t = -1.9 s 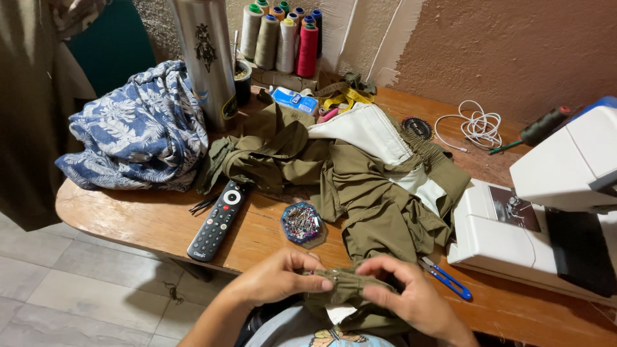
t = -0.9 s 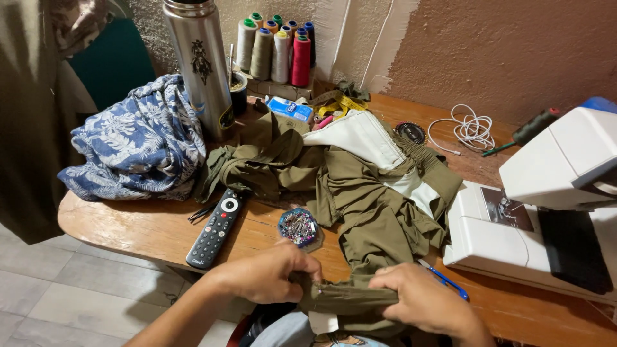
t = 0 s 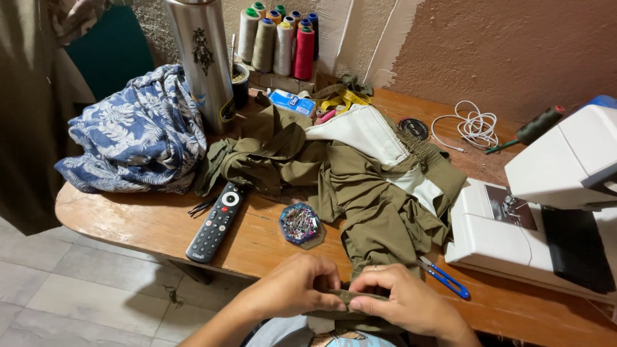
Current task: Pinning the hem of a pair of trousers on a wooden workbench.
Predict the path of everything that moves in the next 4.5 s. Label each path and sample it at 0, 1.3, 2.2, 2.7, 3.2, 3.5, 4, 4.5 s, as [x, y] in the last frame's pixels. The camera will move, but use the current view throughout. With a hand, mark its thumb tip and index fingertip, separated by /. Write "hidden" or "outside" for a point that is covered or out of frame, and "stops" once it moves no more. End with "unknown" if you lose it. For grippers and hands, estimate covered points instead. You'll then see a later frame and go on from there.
olive green trousers: [376, 227] [381, 208] [374, 225] stops
green-headed sewing pin: hidden hidden [355, 281] [338, 281] [337, 284] [338, 284] [340, 276] [341, 275]
left hand: [345, 309]/[333, 296] [339, 297]/[329, 298] [331, 301]/[337, 294] [335, 297]/[337, 294] [339, 294]/[330, 297] [340, 294]/[330, 296] [344, 302]/[341, 297] [342, 304]/[341, 299]
right hand: [349, 304]/[352, 301] [305, 225]/[310, 223] [363, 284]/[363, 278] [345, 284]/[345, 278] [344, 287]/[341, 282] [344, 287]/[344, 280] [345, 275]/[342, 271] [345, 271]/[342, 270]

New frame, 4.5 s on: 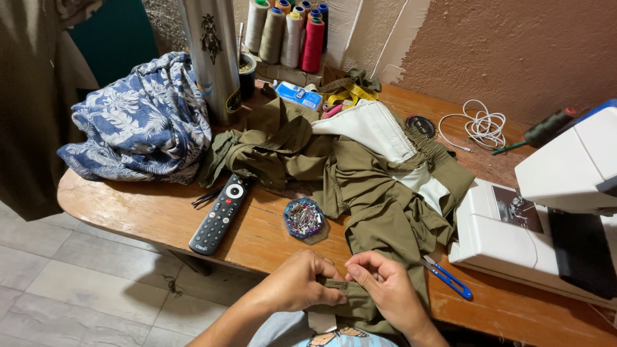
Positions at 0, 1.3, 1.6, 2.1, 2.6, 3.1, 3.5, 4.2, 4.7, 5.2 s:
green-headed sewing pin: [346, 272] [344, 281] [343, 280] [343, 277] [340, 282] [340, 288] [338, 294] [337, 283] [343, 285] [340, 288]
left hand: [347, 301]/[346, 296] [346, 295]/[311, 289] [344, 302]/[312, 291] [343, 308]/[325, 303] [339, 310]/[328, 304] [344, 306]/[313, 301] [342, 308]/[324, 307] [334, 315]/[333, 307] [338, 314]/[337, 308] [337, 315]/[339, 308]
right hand: [349, 269]/[347, 267] [350, 281]/[351, 278] [347, 280]/[348, 281] [347, 273]/[345, 273] [344, 280]/[343, 281] [346, 290]/[347, 287] [341, 296]/[343, 293] [340, 282]/[341, 286] [350, 288]/[344, 286] [352, 290]/[342, 290]

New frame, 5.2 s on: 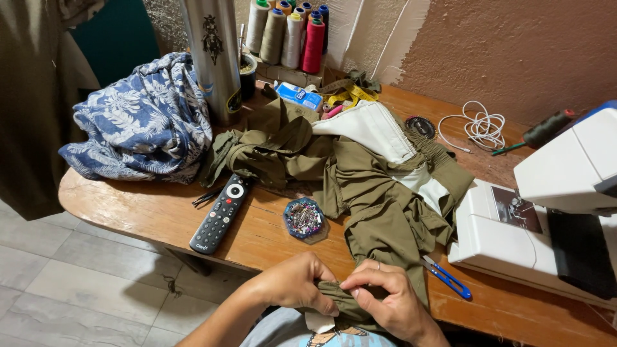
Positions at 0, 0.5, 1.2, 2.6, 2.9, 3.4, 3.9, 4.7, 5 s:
olive green trousers: [380, 226] [381, 226] [382, 229] [386, 226] [376, 208] [388, 207] [392, 205] stops
green-headed sewing pin: [340, 286] [342, 286] [294, 316] stops
left hand: [337, 314]/[339, 307] [343, 318]/[311, 295] [300, 293]/[300, 291] [315, 323]/[315, 310] [313, 317]/[318, 308] [311, 311]/[315, 302] [311, 307]/[316, 299] [311, 305]/[319, 296] [310, 235]/[300, 235]
right hand: [351, 288]/[342, 289] [348, 284]/[348, 268] [384, 312]/[386, 302] [411, 288]/[420, 273] [379, 242]/[376, 231] [316, 217]/[314, 216] [315, 219]/[318, 213] [328, 211]/[305, 205] [317, 210]/[302, 200]

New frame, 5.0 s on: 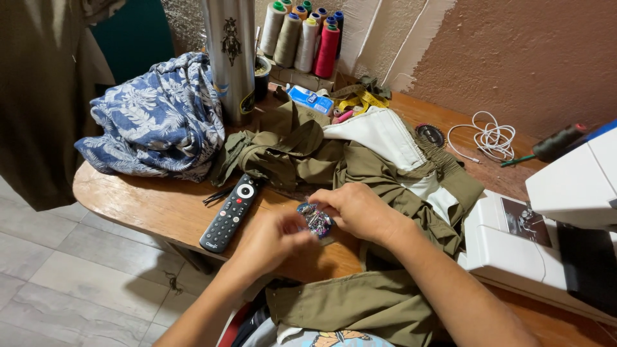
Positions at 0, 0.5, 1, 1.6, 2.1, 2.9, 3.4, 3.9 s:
olive green trousers: [401, 208] [401, 208] [401, 208] [387, 226] stops
sewing pin: [307, 200] [308, 204] [331, 236] [328, 270] [321, 273] [319, 282] [319, 276] [316, 272]
left hand: [316, 239]/[306, 238] [314, 220]/[312, 218] [338, 250]/[339, 249] [326, 314]/[318, 299] [329, 307]/[318, 306] [332, 298]/[304, 300] [333, 304]/[312, 305] [331, 308]/[295, 295]
right hand: [324, 214]/[310, 203] [318, 212]/[308, 205] [336, 239]/[336, 232] [328, 274]/[330, 271] [324, 277]/[324, 273] [322, 285]/[321, 282] [322, 277]/[320, 275] [318, 272]/[316, 272]

